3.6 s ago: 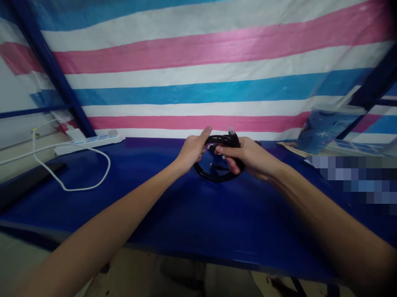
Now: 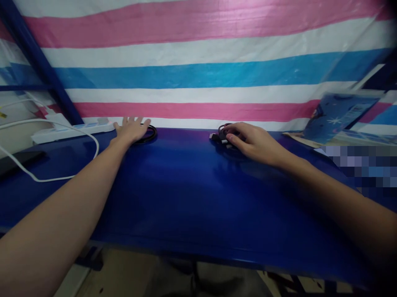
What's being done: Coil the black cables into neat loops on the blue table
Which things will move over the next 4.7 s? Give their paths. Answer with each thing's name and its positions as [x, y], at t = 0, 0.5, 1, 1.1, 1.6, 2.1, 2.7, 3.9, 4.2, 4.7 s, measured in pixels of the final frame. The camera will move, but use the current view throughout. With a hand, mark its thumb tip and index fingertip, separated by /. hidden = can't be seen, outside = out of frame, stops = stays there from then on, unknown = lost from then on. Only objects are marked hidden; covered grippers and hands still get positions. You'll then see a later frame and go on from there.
black cable: [230, 134] [230, 134] [245, 133] [248, 131] [241, 125] [237, 129] [246, 124] [258, 128] [236, 114] [253, 124]
left hand: [151, 122]/[143, 120] [166, 124]/[162, 122] [196, 147]/[197, 149] [196, 147]/[197, 149] [206, 127]/[214, 107] [211, 121]/[215, 119] [216, 134]/[219, 140] [244, 162]/[244, 160] [245, 153]/[251, 148] [246, 114]/[213, 133]
right hand: [227, 137]/[222, 133] [261, 125]/[259, 128] [261, 137]/[273, 146] [264, 138]/[273, 146] [245, 121]/[240, 116] [219, 127]/[213, 121] [214, 145]/[206, 136] [225, 125]/[237, 151] [260, 99]/[267, 148] [247, 129]/[267, 140]

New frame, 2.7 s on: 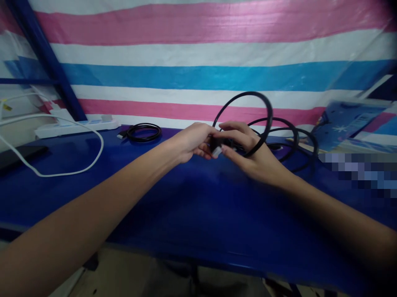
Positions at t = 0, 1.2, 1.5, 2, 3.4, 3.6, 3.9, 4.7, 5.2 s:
black cable: [261, 128] [283, 132] [268, 116] [277, 127] [239, 146] [238, 144] [251, 130] [253, 163] [256, 157]
left hand: [224, 136]/[227, 143] [255, 166]/[252, 164] [257, 157]/[263, 152] [261, 117]/[226, 135] [230, 114]/[218, 132] [216, 114]/[209, 125] [226, 113]/[232, 132] [228, 136]/[228, 152] [232, 134]/[233, 137]
right hand: [222, 147]/[215, 138] [239, 127]/[248, 154] [282, 102]/[285, 152] [259, 132]/[281, 145] [235, 129]/[241, 132] [240, 126]/[268, 144] [257, 116]/[280, 133] [243, 152]/[241, 156] [241, 145]/[226, 125]

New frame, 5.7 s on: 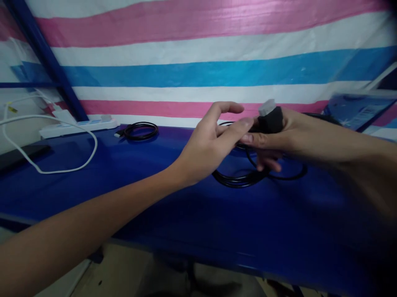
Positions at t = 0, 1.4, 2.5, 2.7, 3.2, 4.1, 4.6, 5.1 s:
black cable: [251, 153] [229, 143] [261, 110] [238, 123] [227, 134] [225, 144] [230, 137] [223, 130]
left hand: [246, 115]/[243, 110] [215, 118]/[212, 137] [216, 125]/[224, 145] [207, 110]/[214, 120] [229, 114]/[219, 120] [228, 136]/[228, 134] [230, 128]/[232, 128] [220, 115]/[207, 131]
right hand: [238, 136]/[247, 149] [235, 131]/[232, 130] [275, 93]/[269, 95] [247, 111]/[247, 113] [229, 124]/[234, 107] [226, 132]/[231, 134] [231, 120]/[233, 132] [223, 123]/[223, 137]

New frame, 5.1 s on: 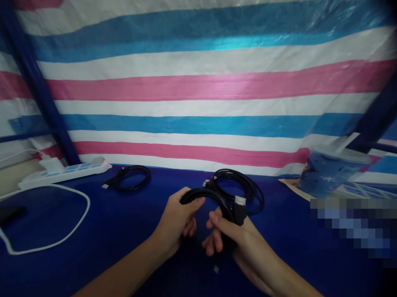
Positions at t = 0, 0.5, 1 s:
black cable: [211, 214] [197, 212] [129, 168]
left hand: [207, 196]/[196, 209] [194, 190]/[184, 201] [126, 160]/[125, 163]
right hand: [210, 209]/[211, 221] [198, 199]/[200, 201] [133, 161]/[138, 156]

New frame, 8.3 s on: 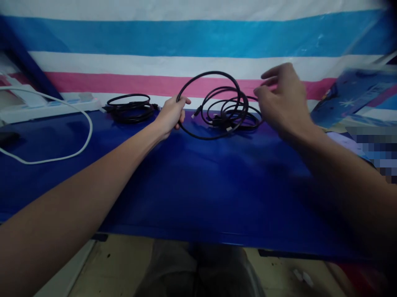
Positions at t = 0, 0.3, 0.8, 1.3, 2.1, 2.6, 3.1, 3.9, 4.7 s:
black cable: [216, 107] [216, 112] [227, 113] [224, 115] [231, 107] [232, 100] [217, 119] [211, 101] [224, 110]
left hand: [186, 98]/[191, 103] [192, 97]/[196, 102] [192, 112]/[194, 94] [197, 89]/[197, 92] [210, 120]/[210, 127] [205, 107]/[202, 102] [207, 110]/[208, 116] [180, 55]/[171, 92] [226, 65]/[237, 130]
right hand: [255, 93]/[253, 82] [233, 107]/[234, 109] [266, 84]/[267, 74] [240, 96]/[230, 90] [202, 137]/[193, 115] [225, 97]/[214, 105] [221, 101]/[219, 110] [213, 117]/[215, 115] [251, 102]/[245, 106]

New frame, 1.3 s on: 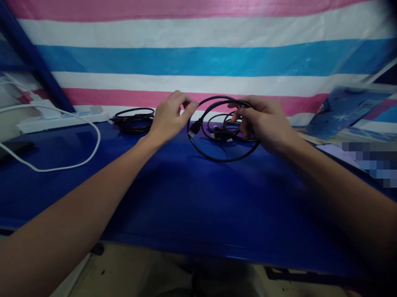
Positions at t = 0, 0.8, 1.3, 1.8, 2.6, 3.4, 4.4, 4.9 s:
black cable: [223, 128] [230, 121] [231, 114] [217, 131] [211, 115] [223, 124] [226, 128] [223, 134]
left hand: [196, 106]/[197, 109] [209, 134]/[209, 140] [204, 122]/[202, 117] [206, 124]/[207, 130] [182, 81]/[173, 110] [220, 91]/[232, 145] [228, 119]/[237, 138] [237, 109]/[241, 140]
right hand: [235, 113]/[227, 108] [201, 150]/[193, 130] [221, 115]/[211, 121] [218, 118]/[216, 125] [211, 132]/[213, 130] [245, 119]/[240, 123] [243, 118]/[234, 106] [231, 125]/[224, 103]

